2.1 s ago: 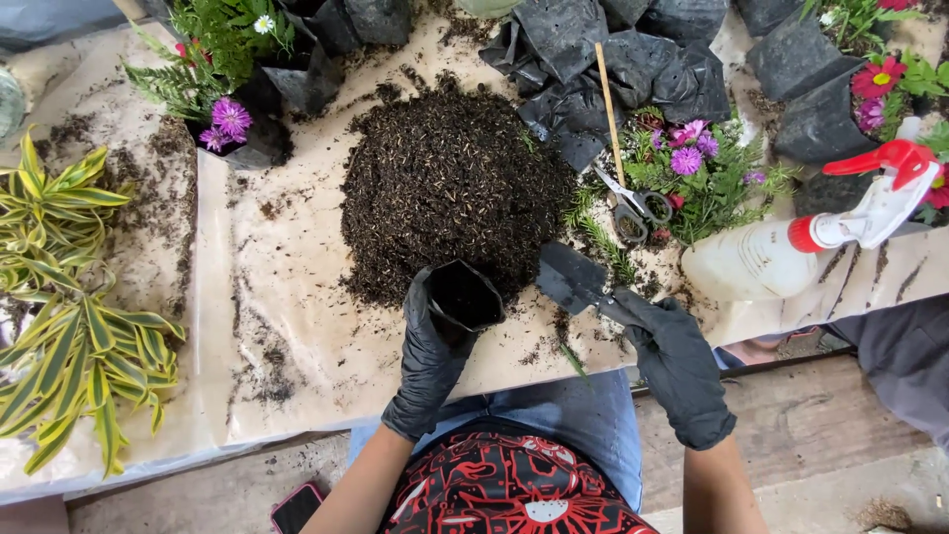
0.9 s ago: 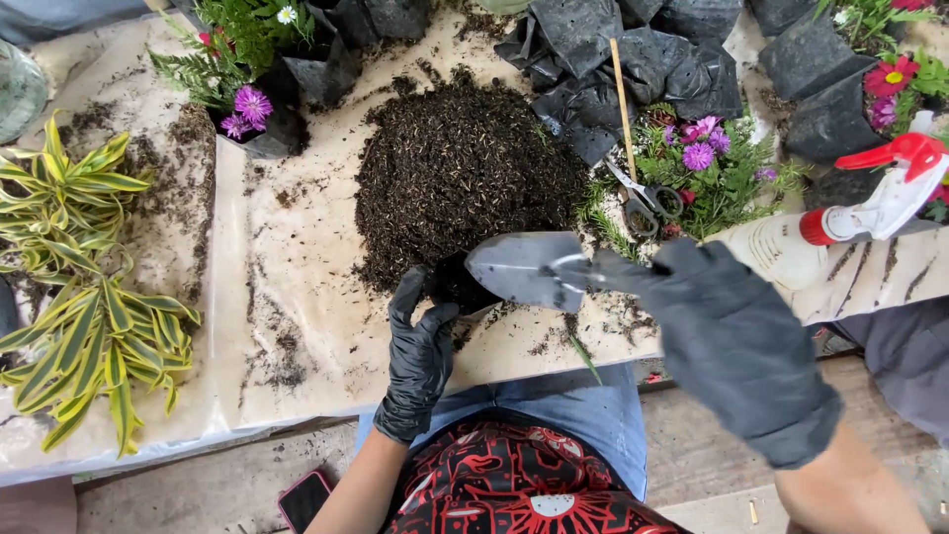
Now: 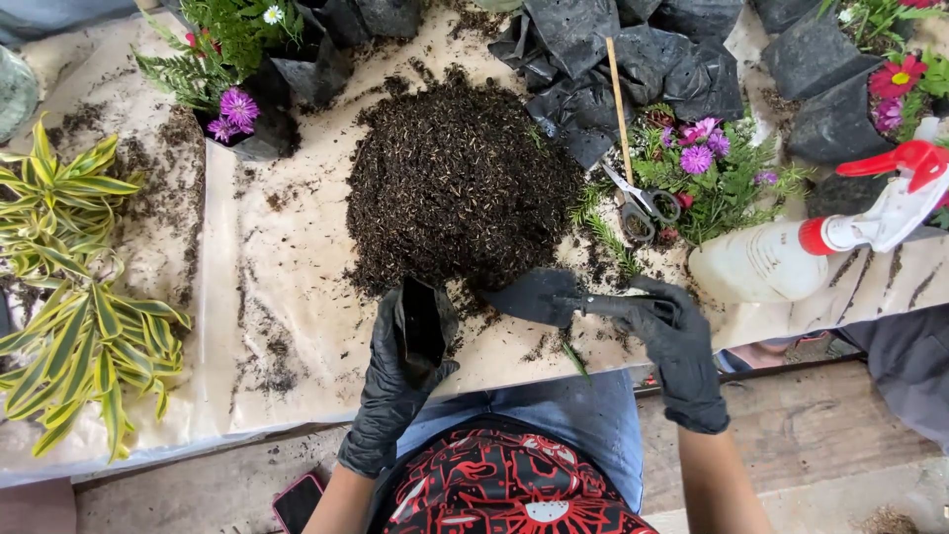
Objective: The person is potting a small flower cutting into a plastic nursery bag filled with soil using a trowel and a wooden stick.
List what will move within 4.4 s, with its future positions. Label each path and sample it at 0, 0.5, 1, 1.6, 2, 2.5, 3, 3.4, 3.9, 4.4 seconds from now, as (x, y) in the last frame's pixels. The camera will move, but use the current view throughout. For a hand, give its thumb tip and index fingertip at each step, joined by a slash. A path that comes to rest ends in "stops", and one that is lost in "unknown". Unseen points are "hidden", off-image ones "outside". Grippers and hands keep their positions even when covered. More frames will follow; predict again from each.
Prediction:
open black nursery bag: (421, 322) (462, 292) (468, 288) stops
black hand trowel: (564, 300) (574, 283) (592, 270) (529, 302) (637, 272) (602, 269) (603, 260) (603, 286) (510, 305) (629, 266)
left hand: (463, 362)/(382, 300) (461, 294)/(436, 269) (471, 320)/(394, 266) (442, 299)/(421, 255) (438, 298)/(421, 261) (452, 302)/(428, 287) (456, 304)/(432, 287) (452, 293)/(432, 288) (440, 303)/(424, 269) (450, 291)/(433, 287)
right hand: (627, 310)/(640, 277) (647, 291)/(644, 283) (690, 293)/(686, 284) (589, 340)/(596, 306) (729, 314)/(753, 294) (682, 288)/(680, 287) (678, 281)/(673, 280) (715, 298)/(710, 294) (539, 345)/(551, 316) (671, 288)/(692, 286)

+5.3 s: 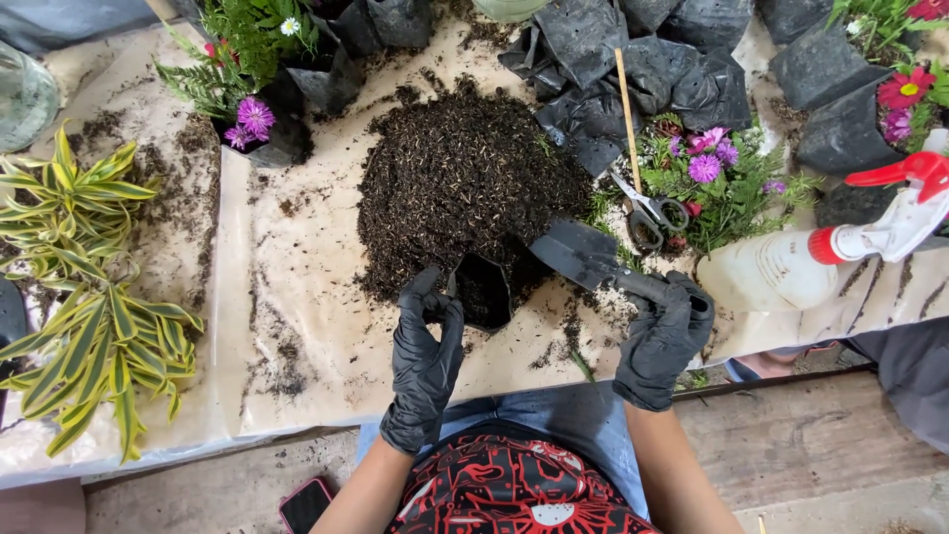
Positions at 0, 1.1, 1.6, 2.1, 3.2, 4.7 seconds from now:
black hand trowel: (596, 264) (547, 304) (622, 288) (595, 276) (553, 305) (558, 246)
left hand: (468, 298)/(446, 293) (450, 309)/(436, 276) (445, 312)/(429, 278) (451, 304)/(431, 283) (449, 310)/(435, 278) (411, 318)/(405, 294)
right hand: (675, 281)/(671, 285) (605, 355)/(634, 334) (733, 303)/(746, 298) (676, 279)/(668, 281) (605, 356)/(629, 338) (538, 323)/(542, 296)

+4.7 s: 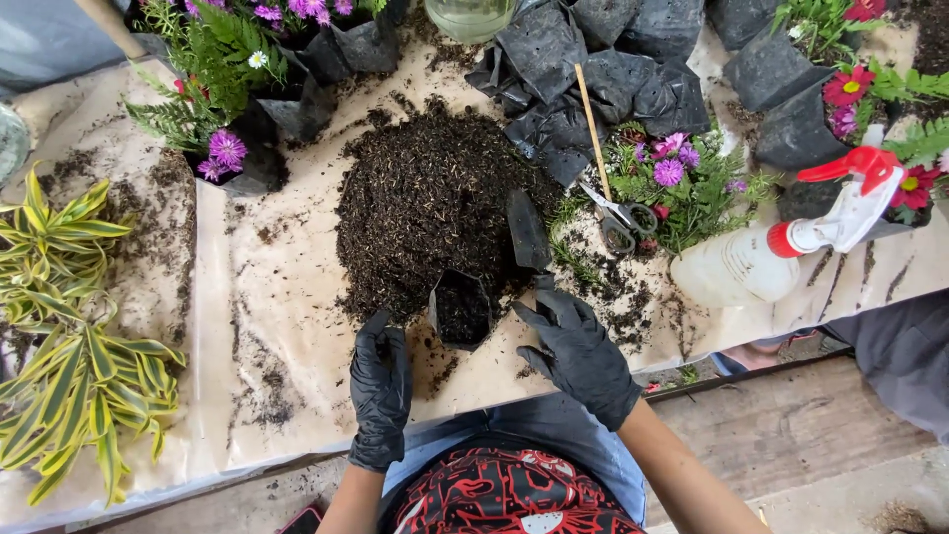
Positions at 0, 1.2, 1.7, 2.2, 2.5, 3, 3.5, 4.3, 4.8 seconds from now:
small green sprig cutting: (575, 255) (575, 255) (575, 255) (564, 221) (561, 151) (588, 127) (676, 113) (472, 258) (469, 259)
crumpled empty black nursery bag: (553, 136) (525, 73) (515, 103) stops
left hand: (394, 336)/(386, 312) (398, 337)/(388, 314) (398, 338)/(387, 313) (397, 335)/(390, 313) (396, 337)/(389, 315) (398, 343)/(369, 321) (399, 340)/(378, 315) (465, 235)/(469, 227) (468, 269)/(475, 256)
right hand: (517, 332)/(519, 304) (543, 23)/(553, 22) (591, 237)/(582, 199) (574, 217)/(598, 188) (585, 155)/(575, 143) (594, 147)/(605, 144) (672, 140)/(682, 129) (477, 286)/(475, 275) (486, 282)/(485, 260)

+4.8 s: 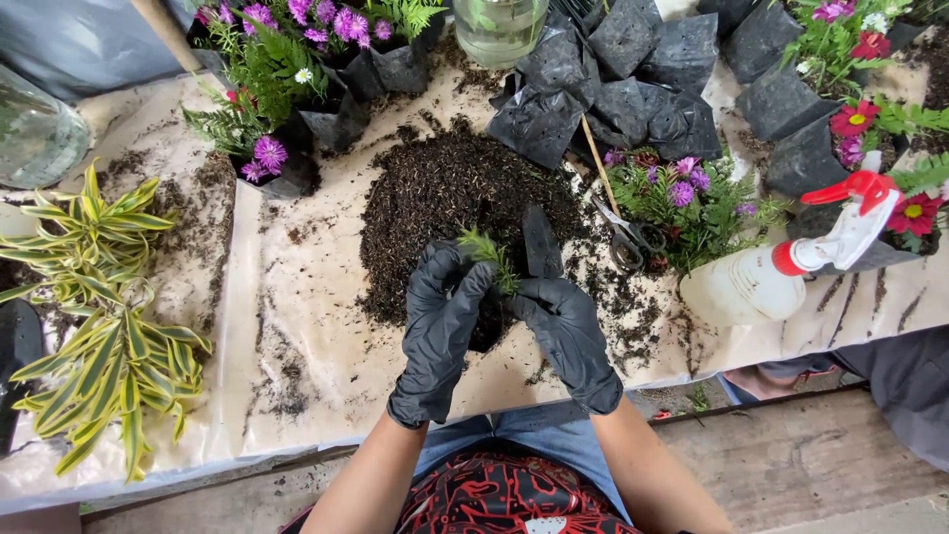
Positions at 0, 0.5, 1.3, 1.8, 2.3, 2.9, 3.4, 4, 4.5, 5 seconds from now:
small green sprig cutting: (489, 257) (522, 261) (509, 253) (485, 292) (469, 293) (464, 295) (476, 270) (484, 312) (480, 274) (480, 274)
left hand: (487, 270)/(493, 260) (518, 277)/(501, 253) (486, 272)/(484, 266) (427, 296)/(420, 283) (470, 310)/(452, 282) (467, 299)/(447, 270) (463, 296)/(452, 258) (469, 296)/(456, 278) (405, 299)/(428, 301) (413, 335)/(423, 329)
right hand: (502, 283)/(503, 264) (501, 298)/(506, 283) (499, 288)/(501, 268) (474, 284)/(486, 264) (463, 284)/(486, 262) (473, 303)/(472, 277) (512, 291)/(509, 276) (519, 324)/(557, 276) (548, 315)/(564, 290) (631, 267)/(626, 242)

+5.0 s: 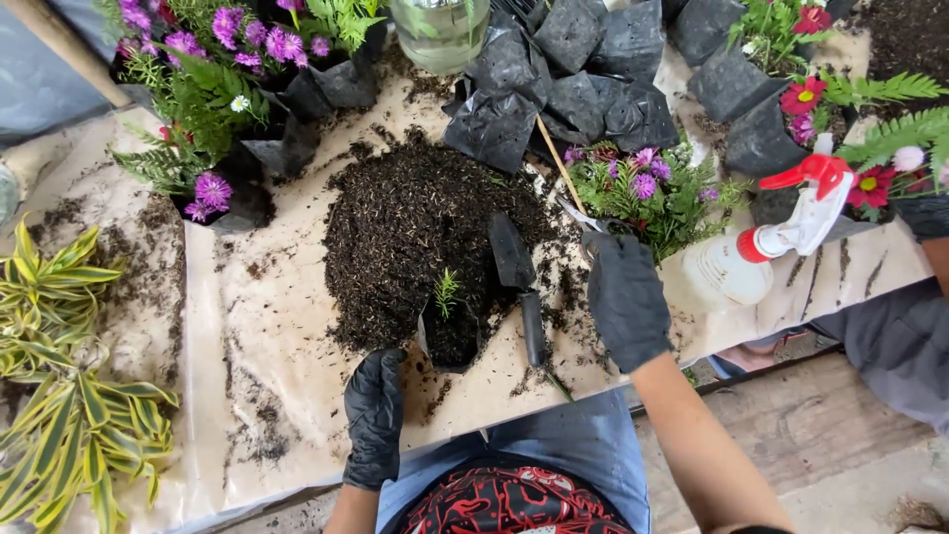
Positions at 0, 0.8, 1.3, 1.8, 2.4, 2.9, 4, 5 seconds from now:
black-handled scissors: (593, 225) (590, 220) (604, 258) (591, 279) (603, 278) (611, 278) outside hidden
right hand: (599, 267)/(591, 243) (617, 262)/(603, 242) (600, 261)/(622, 221) (578, 284)/(604, 241) unknown

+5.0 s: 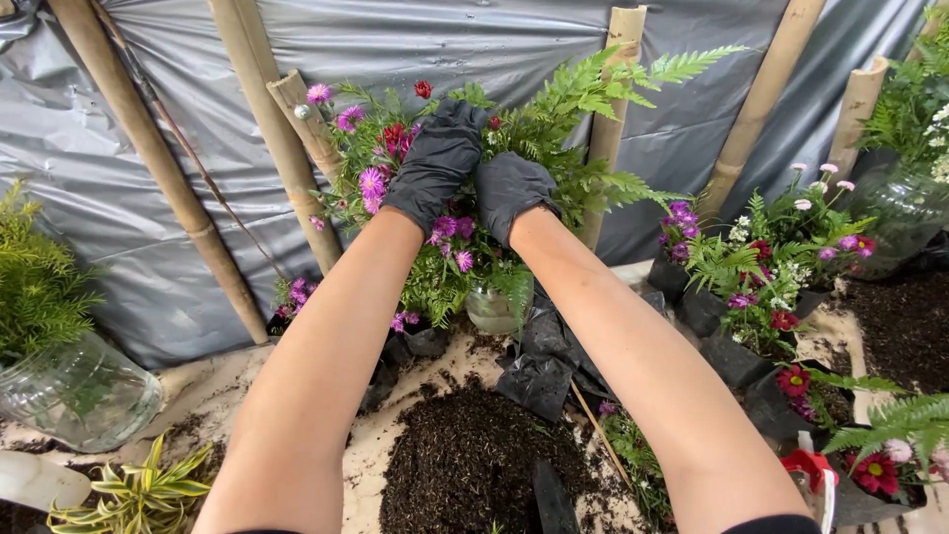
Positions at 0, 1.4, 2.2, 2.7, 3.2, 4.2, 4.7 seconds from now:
black-handled scissors: hidden (586, 483) (573, 496) (594, 515) stops
magenta daisy cutting: hidden (465, 292) outside outside outside outside outside
left hand: (470, 130)/(479, 104) (432, 315)/(452, 285) outside outside outside outside outside
right hand: (476, 185)/(468, 172) (591, 498)/(593, 458) outside outside outside outside outside/(502, 530)

